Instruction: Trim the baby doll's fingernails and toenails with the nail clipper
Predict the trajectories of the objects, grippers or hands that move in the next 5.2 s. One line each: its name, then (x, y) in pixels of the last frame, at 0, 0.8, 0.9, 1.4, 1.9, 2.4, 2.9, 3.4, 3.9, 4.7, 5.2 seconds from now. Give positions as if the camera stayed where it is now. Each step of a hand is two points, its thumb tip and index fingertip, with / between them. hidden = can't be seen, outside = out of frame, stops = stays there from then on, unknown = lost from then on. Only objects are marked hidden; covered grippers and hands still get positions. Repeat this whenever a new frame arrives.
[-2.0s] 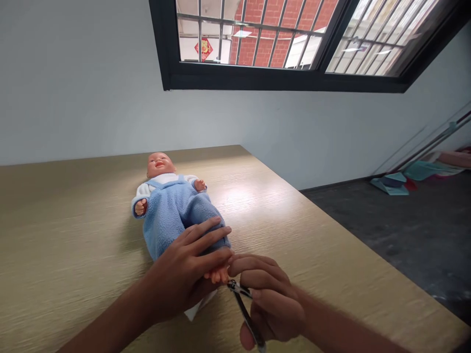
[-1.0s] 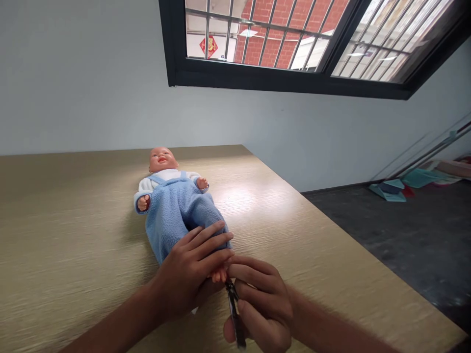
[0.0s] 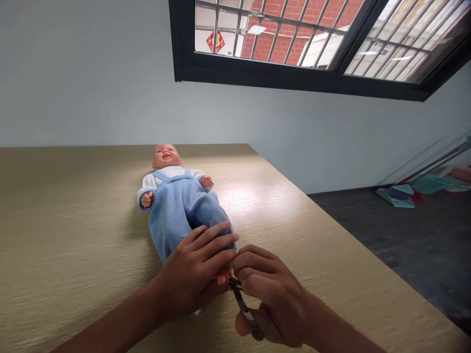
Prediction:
metal nail clipper: (243, 304) (238, 301) (238, 301) (231, 300) (230, 309) (230, 313) (223, 307) (221, 297) (232, 267) (220, 256) (231, 242)
left hand: (236, 279)/(241, 256) (223, 277)/(233, 242) (223, 278)/(236, 243) (230, 279)/(240, 241) (231, 277)/(240, 240) (231, 278)/(240, 242) (230, 275)/(240, 242) (229, 269)/(241, 241) (235, 276)/(240, 238) (233, 272)/(234, 243) (226, 271)/(232, 243)
right hand: (236, 321)/(247, 314) (235, 319)/(235, 279) (234, 319)/(234, 280) (226, 309)/(218, 294) (221, 315)/(217, 289) (224, 312)/(227, 317) (221, 311)/(209, 329) (222, 304)/(210, 312) (227, 276)/(228, 269) (212, 267)/(224, 275) (232, 246)/(225, 239)

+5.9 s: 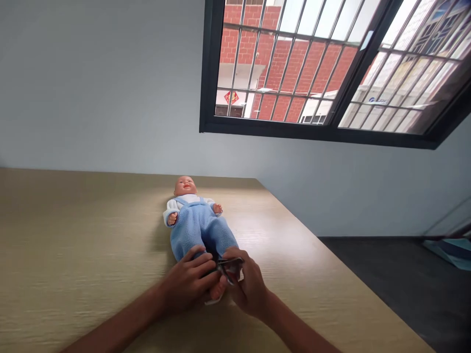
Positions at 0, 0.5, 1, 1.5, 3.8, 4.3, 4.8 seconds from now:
metal nail clipper: (230, 266) (201, 328) (203, 311) (198, 315) hidden hidden (202, 302)
baby doll in blue overalls: (198, 226) (186, 237) (180, 239) (180, 239) (183, 255) stops
left hand: (219, 283)/(218, 278) (190, 303)/(198, 288) (188, 295)/(197, 289) (187, 297)/(197, 287) (164, 223)/(164, 235) stops
right hand: (228, 272)/(224, 260) (203, 334)/(201, 338) (200, 332)/(200, 312) (202, 312)/(194, 323) unknown

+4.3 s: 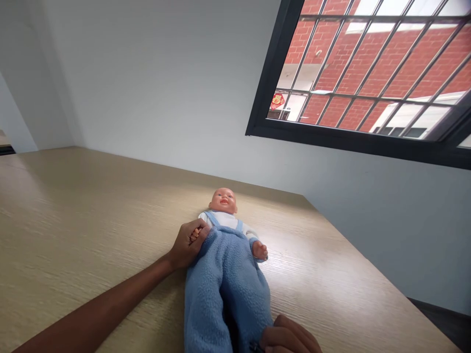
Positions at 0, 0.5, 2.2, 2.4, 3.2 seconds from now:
metal nail clipper: hidden (257, 342) outside outside outside
baby doll in blue overalls: (226, 268) (226, 267) (229, 260) stops
left hand: (209, 227)/(206, 238) (209, 228)/(207, 237) (232, 324)/(232, 324) (229, 309)/(229, 314) (231, 332)/(240, 323)

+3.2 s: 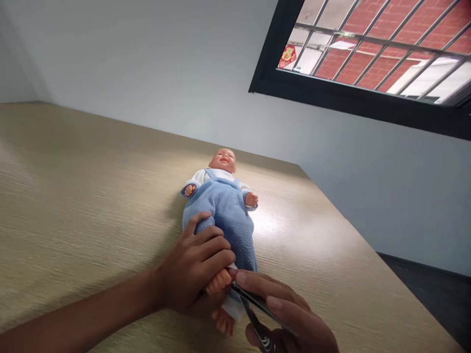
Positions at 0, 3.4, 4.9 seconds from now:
metal nail clipper: (253, 309) hidden (230, 314)
left hand: (224, 277)/(233, 269) (236, 277)/(232, 276) (235, 279)/(232, 277)

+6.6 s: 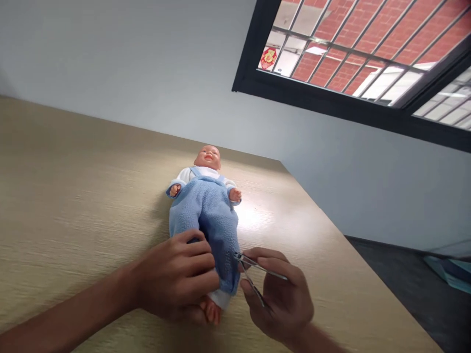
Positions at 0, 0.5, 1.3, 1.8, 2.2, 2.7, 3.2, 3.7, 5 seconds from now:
metal nail clipper: (253, 272) (274, 307) (240, 311) (248, 306) (256, 300) (254, 308) (264, 299) (252, 298) (221, 302)
baby doll in blue overalls: (205, 214) (215, 207) (214, 206) (215, 205) (214, 205) (214, 206) (214, 207) (212, 207) (204, 206)
left hand: (224, 314)/(207, 291) (227, 285)/(214, 282) (228, 281)/(220, 278) (229, 283)/(220, 281) (231, 283)/(222, 281) (234, 282)/(221, 282) (238, 284)/(225, 283) (238, 286)/(221, 283) (222, 278)/(220, 281)
right hand: (250, 275)/(262, 263) (270, 321)/(282, 306) (251, 311)/(246, 335) (245, 329)/(250, 317) (248, 337)/(263, 295) (248, 331)/(247, 297) (250, 330)/(258, 267) (243, 319)/(250, 267) (221, 316)/(215, 302)

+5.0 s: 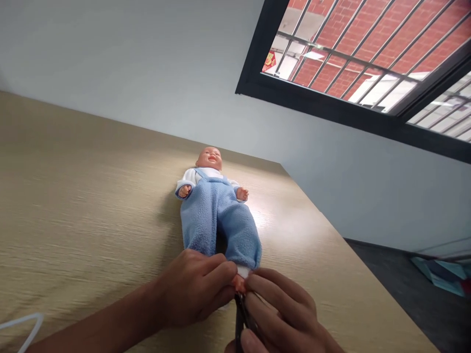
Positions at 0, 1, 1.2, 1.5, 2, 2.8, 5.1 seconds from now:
metal nail clipper: (241, 314) (225, 323) (222, 322) (253, 290) (250, 272) (219, 260) (223, 197)
baby doll in blue overalls: (214, 211) (213, 211) (212, 212) (212, 211) (212, 211) (209, 210) (218, 233)
left hand: (238, 286)/(233, 289) (236, 285)/(228, 292) (235, 284)/(226, 292) (238, 288)/(229, 289) (239, 288)/(229, 280) (232, 282)/(231, 280) (204, 211)/(205, 204)
right hand: (243, 329)/(235, 314) (234, 301)/(214, 306) (229, 300)/(205, 301) (233, 308)/(232, 271) (240, 280)/(243, 249) (213, 268)/(206, 259) (233, 188)/(219, 189)

